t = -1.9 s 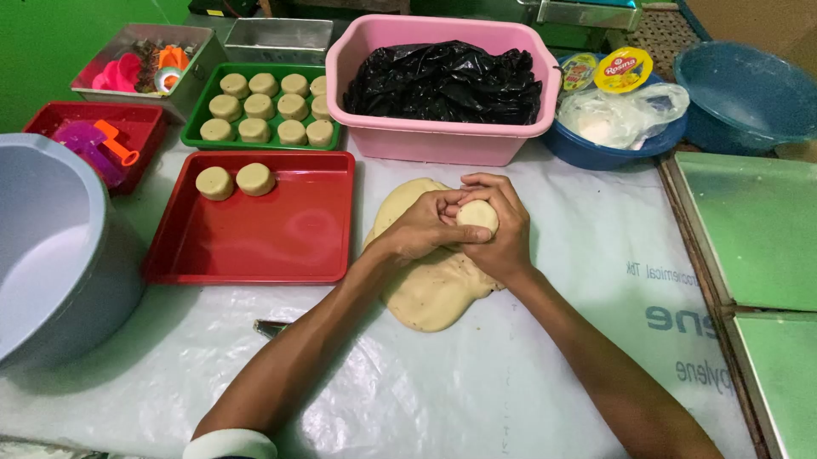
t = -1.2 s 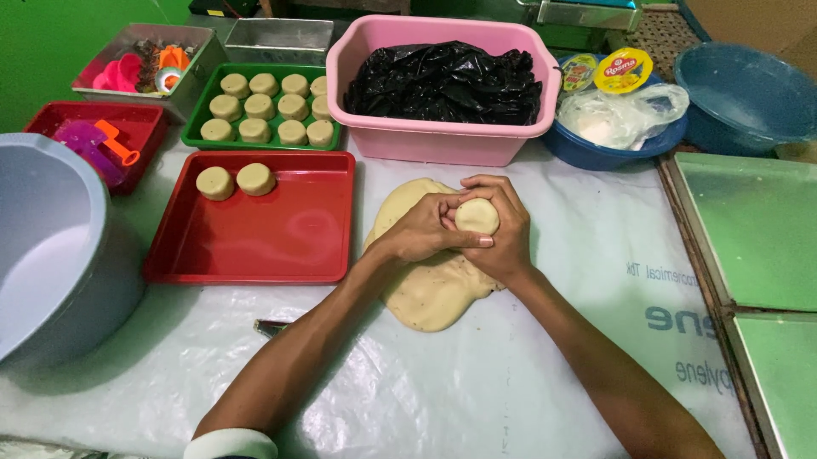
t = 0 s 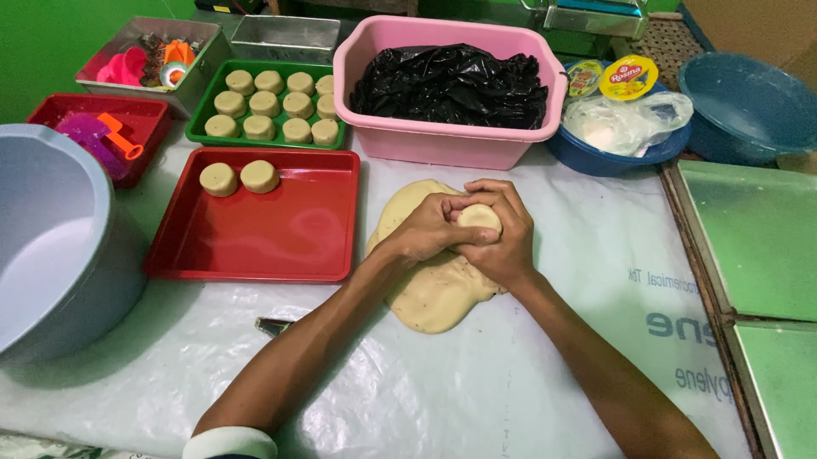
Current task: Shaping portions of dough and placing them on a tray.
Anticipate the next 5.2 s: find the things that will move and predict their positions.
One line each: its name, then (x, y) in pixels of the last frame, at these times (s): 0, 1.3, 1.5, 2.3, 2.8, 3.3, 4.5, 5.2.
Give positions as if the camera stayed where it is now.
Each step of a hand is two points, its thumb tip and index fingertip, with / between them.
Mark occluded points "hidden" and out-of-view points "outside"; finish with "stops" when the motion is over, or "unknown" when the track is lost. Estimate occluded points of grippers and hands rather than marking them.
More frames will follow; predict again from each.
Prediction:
left hand: (487, 238)/(489, 215) (487, 240)/(488, 207) (477, 216)/(479, 193) (484, 223)/(485, 187) (491, 239)/(489, 181) (485, 234)/(482, 177) (481, 219)/(479, 177) (487, 241)/(484, 174)

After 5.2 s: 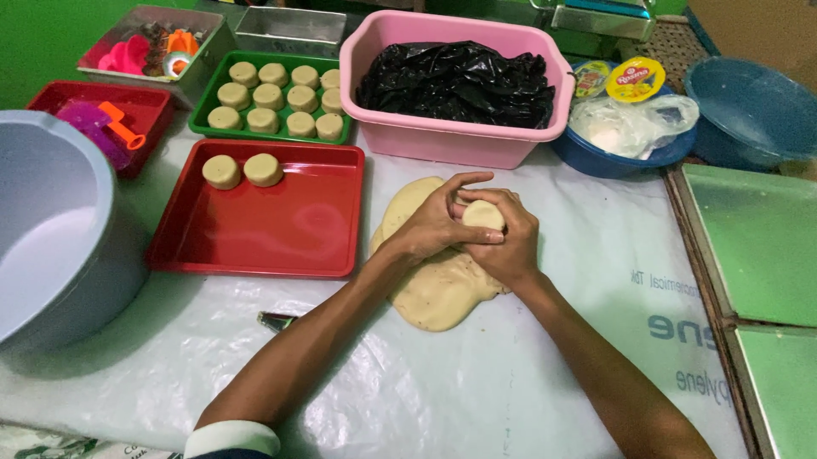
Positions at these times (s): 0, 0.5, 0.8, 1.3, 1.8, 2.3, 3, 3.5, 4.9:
round dough puck: (483, 219) (473, 213) (500, 165) (363, 145) (307, 169) stops
left hand: (493, 238)/(492, 171) (474, 224)/(467, 171) (441, 178)/(478, 186) (467, 199)/(487, 195) (492, 200)/(493, 187) (488, 218)/(487, 196) (478, 202)/(481, 184) (495, 184)/(501, 206) (519, 223)/(513, 193)
right hand: (457, 218)/(465, 199) (467, 242)/(444, 203) (474, 191)/(476, 145) (343, 177)/(330, 138) (286, 191)/(283, 160) (284, 187)/(285, 156) (322, 151)/(314, 136) (512, 207)/(520, 188) (520, 235)/(495, 212)

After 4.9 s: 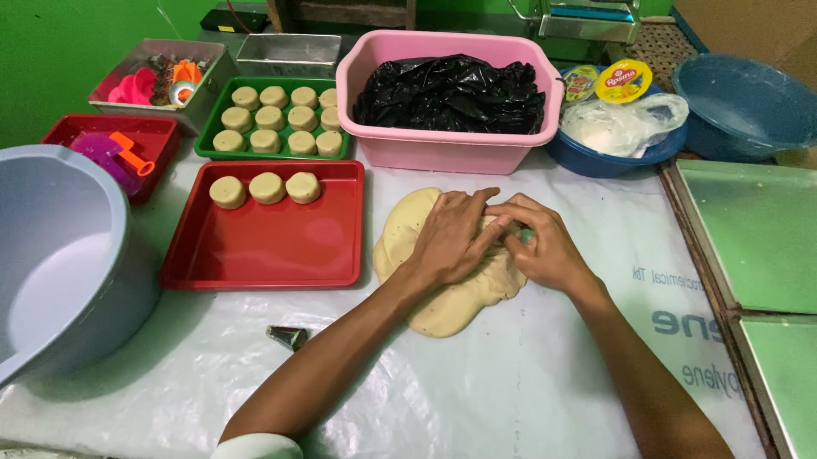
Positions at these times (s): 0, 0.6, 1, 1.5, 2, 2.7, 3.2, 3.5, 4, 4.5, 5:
small lump of dough: hidden hidden (509, 226) (515, 232) (522, 221) (526, 232) (527, 224) (535, 218) (578, 220) (571, 217) (544, 220)
left hand: (504, 223)/(498, 195) (505, 224)/(499, 195) (505, 224)/(499, 194) (506, 227)/(500, 196) (507, 226)/(499, 195) (504, 227)/(498, 194) (509, 249)/(498, 194) (512, 246)/(500, 195) (508, 231)/(499, 195) stops
right hand: (508, 235)/(482, 215) (508, 229)/(482, 220) (501, 241)/(490, 207) (507, 239)/(492, 220) (511, 229)/(503, 215) (514, 247)/(500, 219) (515, 233)/(508, 218) (521, 229)/(517, 210) (584, 166)/(563, 206) (576, 172)/(569, 208) (540, 230)/(535, 212)

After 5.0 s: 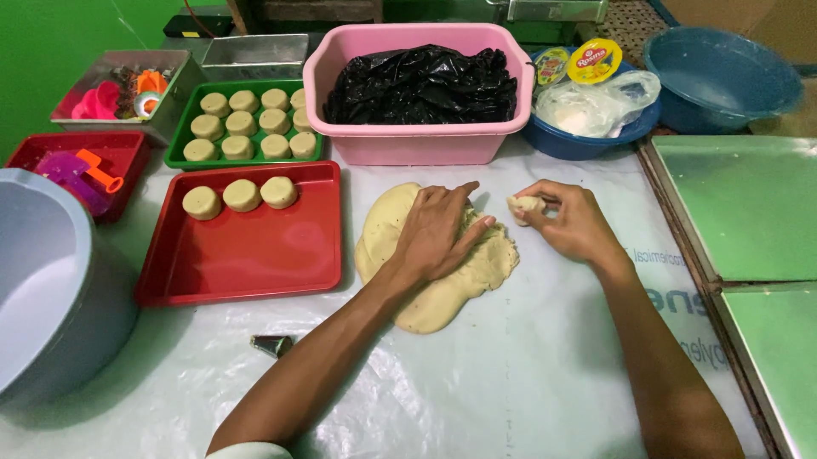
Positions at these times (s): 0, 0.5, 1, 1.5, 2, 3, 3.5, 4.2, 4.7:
small lump of dough: (526, 208) (534, 197) (501, 225) (504, 226) (502, 225) (505, 217) (525, 215) (493, 205) (458, 203)
left hand: (489, 221)/(478, 185) (493, 249)/(475, 183) (489, 222)/(473, 178) (486, 221)/(470, 181) (484, 222)/(471, 181) (487, 222)/(474, 183) (486, 220)/(473, 184) (474, 196)/(466, 165) (489, 213)/(474, 172)
right hand: (523, 218)/(516, 200) (533, 185)/(524, 175) (497, 235)/(479, 222) (491, 238)/(478, 222) (489, 232)/(473, 225) (498, 205)/(488, 193) (515, 184)/(507, 219) (521, 197)/(503, 183) (461, 227)/(480, 177)

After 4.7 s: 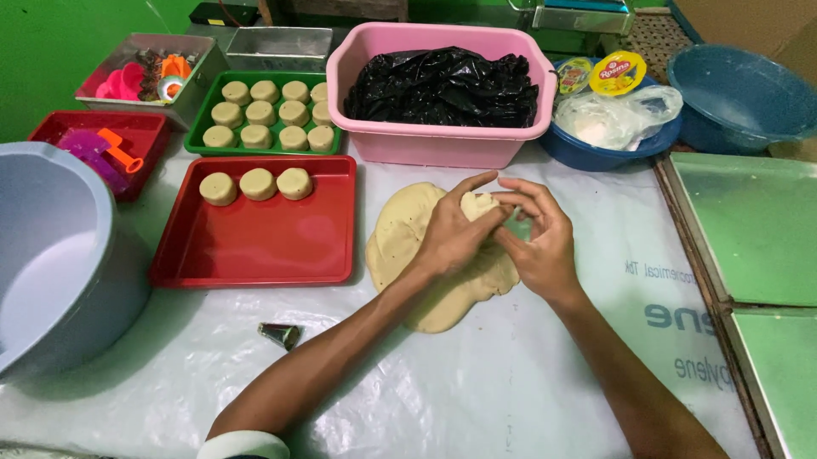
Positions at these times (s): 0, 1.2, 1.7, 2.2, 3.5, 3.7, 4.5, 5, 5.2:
small lump of dough: (479, 207) (452, 216) (460, 222) (461, 228) (458, 217) (457, 221) (454, 212) (457, 226) (484, 229)
left hand: (511, 218)/(497, 176) (457, 177)/(469, 224) (466, 214)/(486, 197) (479, 192)/(485, 198) (460, 210)/(474, 177) (467, 208)/(480, 203) (476, 220)/(473, 165) (468, 209)/(482, 194) (465, 175)/(496, 181)
right hand: (481, 231)/(503, 181) (493, 227)/(487, 212) (498, 222)/(487, 215) (501, 214)/(487, 196) (495, 222)/(497, 195) (495, 223)/(494, 196) (498, 223)/(494, 200) (495, 220)/(494, 199) (466, 248)/(474, 201)

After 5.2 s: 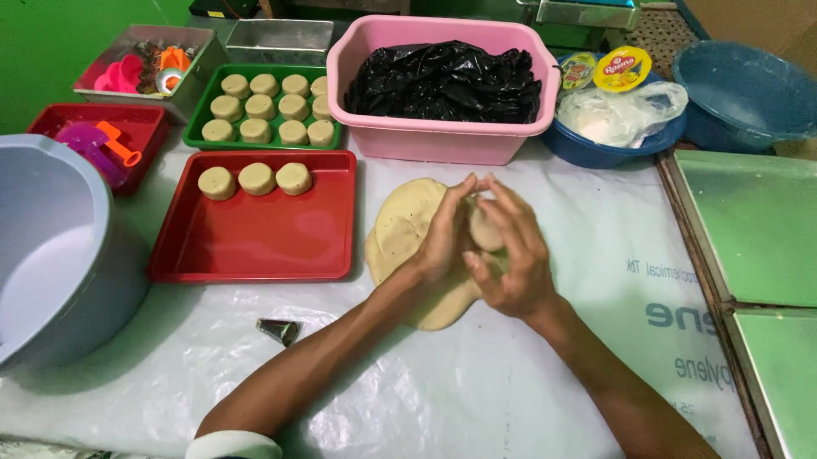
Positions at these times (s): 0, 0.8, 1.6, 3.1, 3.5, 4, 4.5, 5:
small lump of dough: (485, 227) (538, 238) (472, 223) (540, 232) (531, 240) (494, 227) (467, 223) (462, 227)
left hand: (466, 173)/(498, 179) (479, 189)/(510, 185) (487, 201)/(503, 194) (459, 176)/(486, 183) (453, 178)/(479, 183) (475, 193)/(489, 183) (494, 208)/(509, 217) (466, 178)/(479, 240)
right hand: (466, 246)/(475, 199) (519, 200)/(516, 246) (463, 233)/(502, 169) (527, 203)/(519, 184) (504, 205)/(506, 245) (490, 235)/(480, 218) (465, 241)/(487, 179) (498, 224)/(486, 195)

